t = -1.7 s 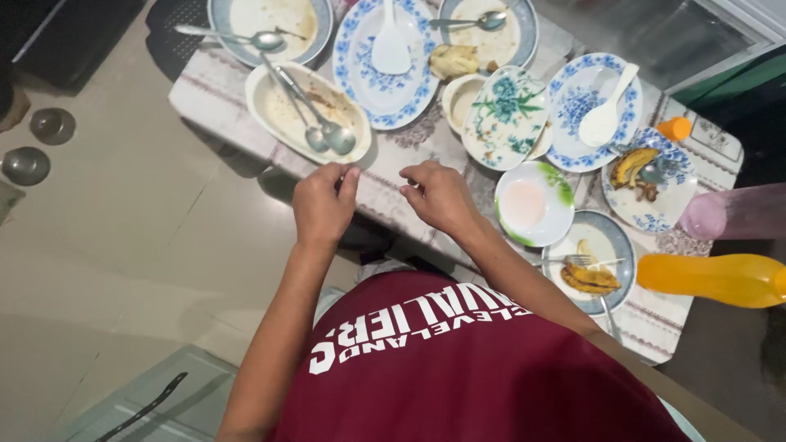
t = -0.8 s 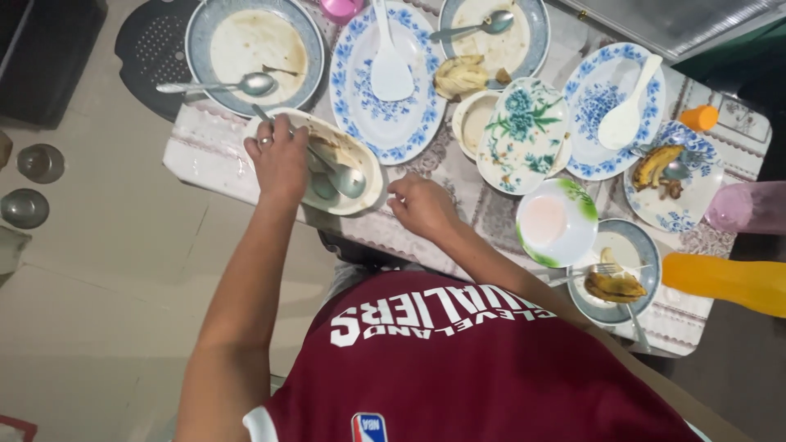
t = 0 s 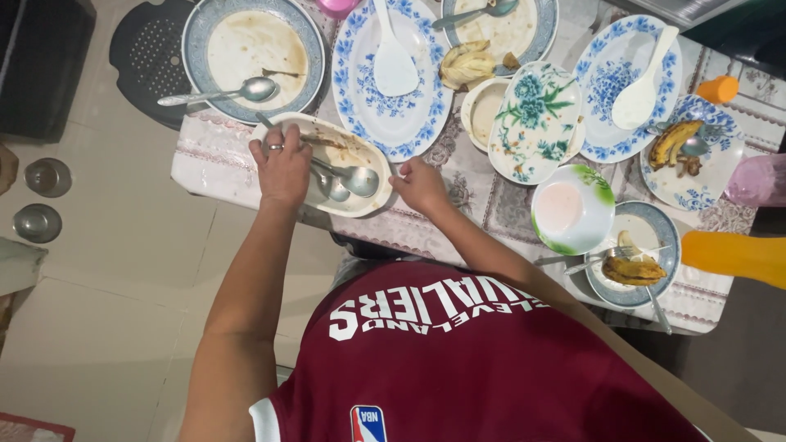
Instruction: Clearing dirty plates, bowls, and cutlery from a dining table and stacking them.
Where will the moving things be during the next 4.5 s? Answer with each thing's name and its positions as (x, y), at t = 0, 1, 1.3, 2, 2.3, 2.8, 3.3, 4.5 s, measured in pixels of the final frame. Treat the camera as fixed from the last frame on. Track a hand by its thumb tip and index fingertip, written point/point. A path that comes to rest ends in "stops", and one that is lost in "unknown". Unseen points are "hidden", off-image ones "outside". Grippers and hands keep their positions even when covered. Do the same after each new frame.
cream oval dish: (325, 165) (404, 189) (502, 207) stops
small metal spoon: (319, 176) (388, 186) (412, 157) (367, 99) (387, 97) (394, 99) (448, 102) (448, 102)
large metal spoon: (332, 169) (392, 185) (416, 177) (405, 99) (409, 101) (396, 118) (440, 124) (440, 124)
grey-blue rimmed plate: (254, 54) (254, 54) (254, 54) (254, 54) (254, 54) (248, 71) (334, 96) (401, 203)
metal spoon with patterned handle: (220, 95) (220, 95) (220, 95) (220, 95) (220, 95) (220, 95) (220, 95) (382, 231)
left hand: (304, 156)/(306, 154) (364, 200)/(362, 192) (398, 202)/(389, 195) (384, 135)/(366, 123) (292, 126)/(298, 119) (267, 137)/(269, 130) (327, 172)/(319, 162) (394, 254)/(352, 227)
right hand: (392, 178)/(405, 173) (463, 184)/(470, 181) (399, 196)/(397, 214) (409, 134)/(404, 138) (416, 137)/(411, 139) (418, 143)/(417, 132) (356, 132)/(355, 124) (437, 242)/(423, 232)

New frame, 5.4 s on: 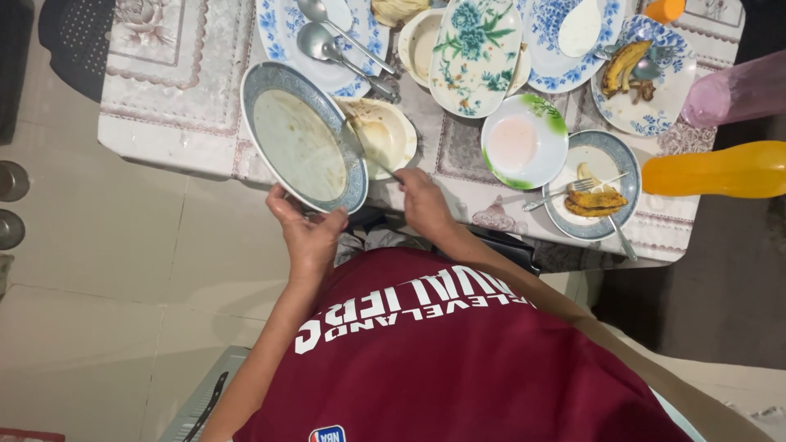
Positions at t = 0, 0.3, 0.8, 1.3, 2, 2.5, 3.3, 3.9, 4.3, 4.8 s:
grey-blue rimmed plate: (303, 139) (311, 141) (322, 149) (326, 146) (332, 157) (333, 149) (324, 144) (314, 131) (305, 130) (210, 107)
metal spoon with patterned handle: (377, 160) (385, 153) (385, 166) (351, 162) (380, 162) (388, 165) (388, 175) (396, 186) (409, 164) (402, 160)
left hand: (340, 210)/(289, 181) (345, 214)/(293, 184) (352, 220)/(301, 189) (352, 219)/(305, 187) (354, 224)/(309, 188) (353, 225)/(307, 186) (345, 217)/(300, 182) (341, 209)/(293, 175) (328, 206)/(284, 178) (252, 155)/(238, 138)
right hand: (408, 187)/(393, 175) (417, 182)/(405, 170) (405, 188)/(391, 173) (397, 194)/(384, 178) (409, 193)/(399, 180) (412, 193)/(401, 178) (416, 195)/(404, 179) (421, 209)/(408, 197) (435, 197)/(423, 181) (432, 191)/(425, 177)

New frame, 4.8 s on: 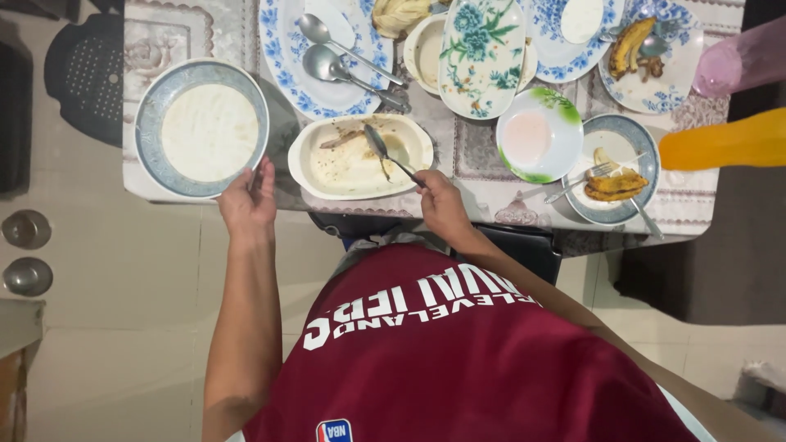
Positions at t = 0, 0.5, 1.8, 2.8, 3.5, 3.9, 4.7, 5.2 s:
grey-blue rimmed plate: (201, 129) (189, 80) stops
metal spoon with patterned handle: (394, 161) (420, 157) (409, 5) outside outside (307, 48) (375, 164) (406, 149)
grey-blue rimmed plate: hidden hidden outside outside outside (297, 48) (314, 102) (305, 99)
metal tablespoon: hidden hidden outside outside (334, 21) (330, 55) (357, 171) (395, 159)
left hand: (247, 170)/(233, 155) (281, 181)/(282, 175) (394, 74)/(387, 75) outside (276, 79)/(272, 69) (291, 136)/(272, 125) (337, 177)/(301, 153) (339, 174)/(298, 155)
right hand: (425, 189)/(417, 176) (448, 186)/(444, 172) (412, 32)/(402, 36) (425, 26)/(426, 21) (309, 16)/(333, 19) (331, 68)/(339, 67) (393, 181)/(389, 172) (421, 163)/(418, 157)

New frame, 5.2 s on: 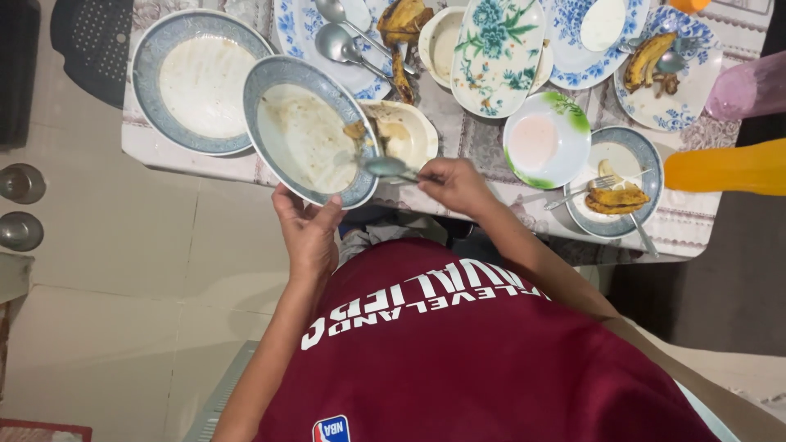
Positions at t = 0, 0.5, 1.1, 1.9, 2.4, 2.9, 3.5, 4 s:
metal spoon with patterned handle: (405, 173) (414, 156) (414, 152) (404, 142) (407, 151) (361, 168) (376, 143) (418, 158)
grey-blue rimmed plate: (311, 133) (312, 135) (315, 136) (321, 142) (325, 145) (337, 150) (350, 155) (337, 154)
metal tablespoon: (393, 174) (394, 160) (399, 153) (395, 147) (397, 152) (334, 160) (358, 138) (407, 159)
left hand: (337, 197)/(298, 174) (335, 203)/(292, 180) (341, 203)/(297, 180) (348, 207)/(304, 181) (349, 212)/(306, 184) (355, 214)/(316, 187) (363, 221)/(324, 189) (354, 220)/(315, 189)
right hand: (419, 187)/(417, 182) (420, 172)/(419, 167) (422, 175)/(421, 171) (411, 166)/(411, 158) (415, 173)/(414, 168) (378, 179)/(378, 172) (390, 173)/(390, 164) (422, 185)/(422, 180)

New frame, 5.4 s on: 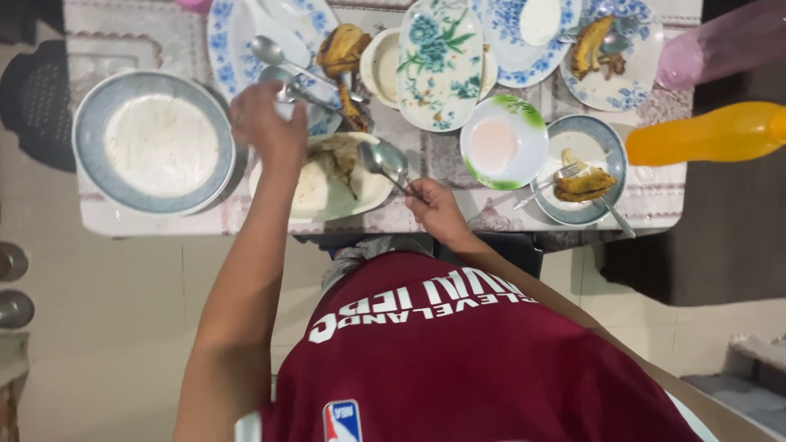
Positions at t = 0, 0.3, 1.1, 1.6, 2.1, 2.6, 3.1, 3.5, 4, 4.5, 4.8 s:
small metal spoon: (301, 70) (301, 70) (301, 70) (301, 70) (301, 70) (263, 74) (284, 57) (436, 48) (444, 47) (446, 62) (436, 58)
large metal spoon: (308, 97) (308, 97) (308, 97) (308, 97) (308, 97) (264, 85) (291, 70) (435, 58) (446, 57) (452, 77) (444, 81)
metal spoon with patterned handle: (398, 174) (405, 183) (414, 163) (353, 140) (293, 109) (290, 99) (288, 95) (423, 76) (429, 78) (452, 89) (451, 91)
metal tablespoon: (387, 174) (390, 186) (407, 157) (364, 136) (300, 101) (296, 80) (304, 69) (449, 62) (452, 64) (467, 63) (454, 66)
banana peel: (343, 54) (343, 54) (345, 114) (338, 182) (330, 187) (329, 194) (344, 180) stops
white rice paddle: (280, 33) (280, 33) (280, 33) (280, 33) (280, 33) (280, 33) (280, 33) (280, 33) outside outside outside
left hand: (298, 106)/(274, 82) (331, 78)/(328, 56) (311, 118)/(307, 112) (309, 176)/(307, 160) (316, 228)/(314, 217) (332, 204)/(334, 198) (334, 177)/(337, 172) (289, 74)/(291, 70) (286, 45)/(257, 21) (296, 37)/(284, 35) (340, 94)/(346, 87)
right hand: (406, 200)/(405, 193) (412, 210)/(410, 204) (434, 195)/(434, 187) (373, 164)/(384, 150) (316, 117)/(317, 103) (319, 94)/(315, 82) (330, 93)/(328, 85) (448, 97)/(454, 92) (449, 97)/(459, 79) (477, 93)/(483, 74) (403, 71)/(394, 88)

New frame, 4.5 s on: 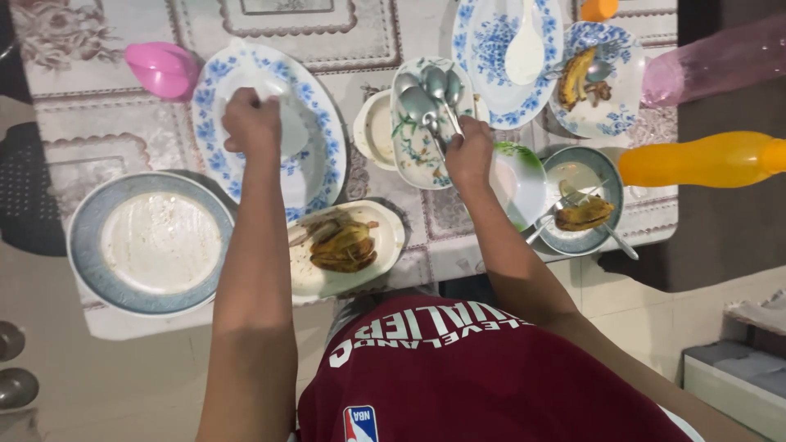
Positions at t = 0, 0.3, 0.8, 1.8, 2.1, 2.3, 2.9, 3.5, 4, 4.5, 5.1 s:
white rice paddle: (273, 104) (325, 155) (328, 183) (248, 230) (312, 265) (298, 300) (351, 282) (349, 289) (354, 254) (357, 280) (345, 285)
blue floral oval platter: (269, 131) (269, 131) (265, 129) (179, 179) (205, 255) (228, 259) (234, 259) (224, 262) (219, 263) (237, 262) (256, 276)
left hand: (272, 101)/(260, 101) (323, 159)/(327, 153) (226, 149)/(181, 125) (187, 236)/(189, 200) (216, 302)/(219, 262) (236, 308)/(237, 267) (254, 302)/(228, 270) (264, 311)/(224, 277) (256, 306)/(217, 278) (264, 312)/(230, 277) (286, 315)/(242, 288)
right hand: (459, 136)/(463, 117) (383, 130)/(376, 143) (361, 211)/(347, 197) (306, 248)/(284, 224) (360, 276)/(332, 261) (359, 300)/(326, 287) (383, 290)/(359, 270) (380, 285)/(357, 270) (395, 273)/(375, 256) (384, 279)/(365, 266) (371, 291)/(352, 272)

